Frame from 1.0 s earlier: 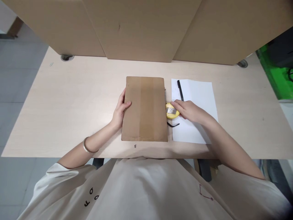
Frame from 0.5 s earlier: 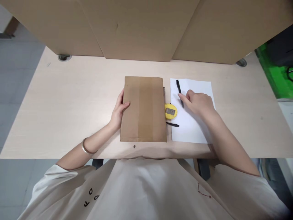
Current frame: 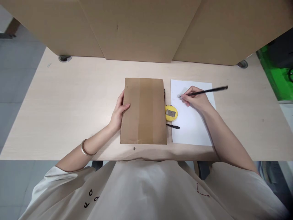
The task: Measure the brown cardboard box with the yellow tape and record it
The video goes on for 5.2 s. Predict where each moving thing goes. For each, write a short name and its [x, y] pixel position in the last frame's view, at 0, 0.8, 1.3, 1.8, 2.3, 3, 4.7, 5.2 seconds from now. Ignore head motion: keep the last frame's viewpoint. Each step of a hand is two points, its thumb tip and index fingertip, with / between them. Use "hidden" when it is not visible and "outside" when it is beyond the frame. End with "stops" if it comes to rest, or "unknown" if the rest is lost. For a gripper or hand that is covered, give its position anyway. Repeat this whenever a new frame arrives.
yellow tape measure: [171, 113] [171, 113] [171, 113] [171, 113] [171, 113] [171, 113] [193, 78] [176, 76]
black pen: [204, 92] [205, 98] [204, 98] [206, 97] [205, 97] [208, 88] [175, 100] [175, 100]
left hand: [129, 104]/[127, 90] [130, 104]/[127, 90] [130, 105]/[128, 90] [130, 104]/[128, 90] [130, 104]/[128, 90] [130, 104]/[128, 90] [124, 126]/[122, 102] [122, 134]/[113, 118]
right hand: [179, 95]/[188, 96] [179, 99]/[188, 98] [178, 99]/[187, 99] [178, 99]/[188, 99] [180, 100]/[188, 99] [184, 95]/[192, 98] [196, 69]/[179, 81] [177, 68]/[169, 72]

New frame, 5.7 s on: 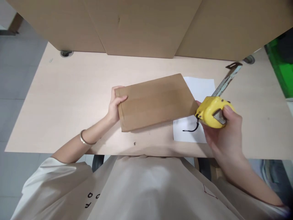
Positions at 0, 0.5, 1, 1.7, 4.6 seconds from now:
brown cardboard box: [156, 102] [158, 107] [159, 111] stops
yellow tape measure: [214, 112] [214, 130] [226, 112] [157, 89] [211, 93]
left hand: [127, 97]/[122, 90] [131, 96]/[130, 86] [134, 100]/[133, 90] [119, 83]/[134, 87] [125, 85]/[130, 85]
right hand: [219, 106]/[206, 100] [217, 122]/[206, 118] [224, 106]/[214, 101] [148, 100]/[155, 94] [198, 92]/[201, 97]

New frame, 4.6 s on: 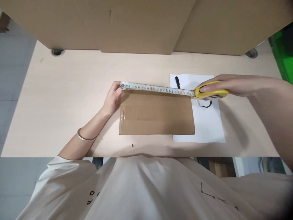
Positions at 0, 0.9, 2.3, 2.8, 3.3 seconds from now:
brown cardboard box: [157, 112] [162, 105] [157, 116] stops
yellow tape measure: [211, 91] [186, 59] hidden hidden hidden
left hand: [119, 87]/[126, 85] [147, 143]/[149, 116] [140, 76]/[146, 77] [138, 78]/[141, 83] [138, 79]/[141, 82]
right hand: [196, 91]/[200, 96] [170, 50]/[171, 60] unknown

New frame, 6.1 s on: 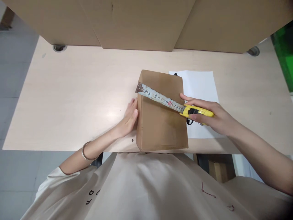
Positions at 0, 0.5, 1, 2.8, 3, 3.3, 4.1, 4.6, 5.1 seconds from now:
brown cardboard box: [162, 111] [165, 111] [148, 104] [162, 104] [162, 104] [163, 104] [164, 103] [139, 102] hidden
yellow tape measure: [197, 112] [200, 112] [184, 108] hidden [226, 50] [200, 49] [201, 49] [205, 83] [177, 105]
right hand: [185, 115]/[182, 112] [186, 115]/[182, 112] [176, 103]/[170, 107] unknown

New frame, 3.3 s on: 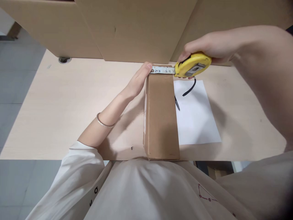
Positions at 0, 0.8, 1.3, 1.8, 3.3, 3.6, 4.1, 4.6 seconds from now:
brown cardboard box: [162, 112] [162, 111] [139, 111] hidden [154, 116] stops
yellow tape measure: [193, 65] [194, 65] [199, 93] [174, 113] [168, 116] stops
black pen: [177, 103] [177, 103] [177, 103] [177, 103] [199, 89] [200, 99] stops
left hand: [149, 63]/[153, 74] [145, 56]/[152, 63] [128, 91]/[131, 89] unknown
right hand: [177, 53]/[176, 69] [183, 52]/[175, 70] [197, 86]/[189, 89] [174, 104]/[172, 105] [176, 98]/[184, 98] [175, 101]/[181, 100] [172, 103]/[181, 102] [173, 103]/[183, 102]

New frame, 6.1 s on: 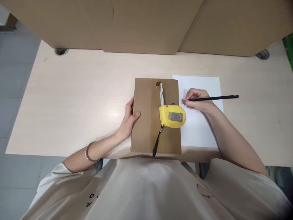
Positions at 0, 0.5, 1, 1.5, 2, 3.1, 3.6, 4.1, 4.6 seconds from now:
yellow tape measure: [173, 116] [173, 116] [173, 116] [169, 117] [163, 86] [165, 79] [166, 81] [181, 83] [197, 85]
black pen: [211, 98] [205, 83] [199, 97] stops
left hand: [139, 112]/[136, 97] [139, 112]/[136, 97] [139, 112]/[136, 96] [126, 103]/[131, 93] [131, 80]/[135, 72] [137, 82]/[142, 78] stops
right hand: [178, 103]/[189, 101] [193, 91]/[202, 99] [184, 105]/[193, 104] [168, 122]/[171, 106] [164, 96]/[159, 80] [149, 93]/[159, 82] [146, 79]/[158, 76] unknown

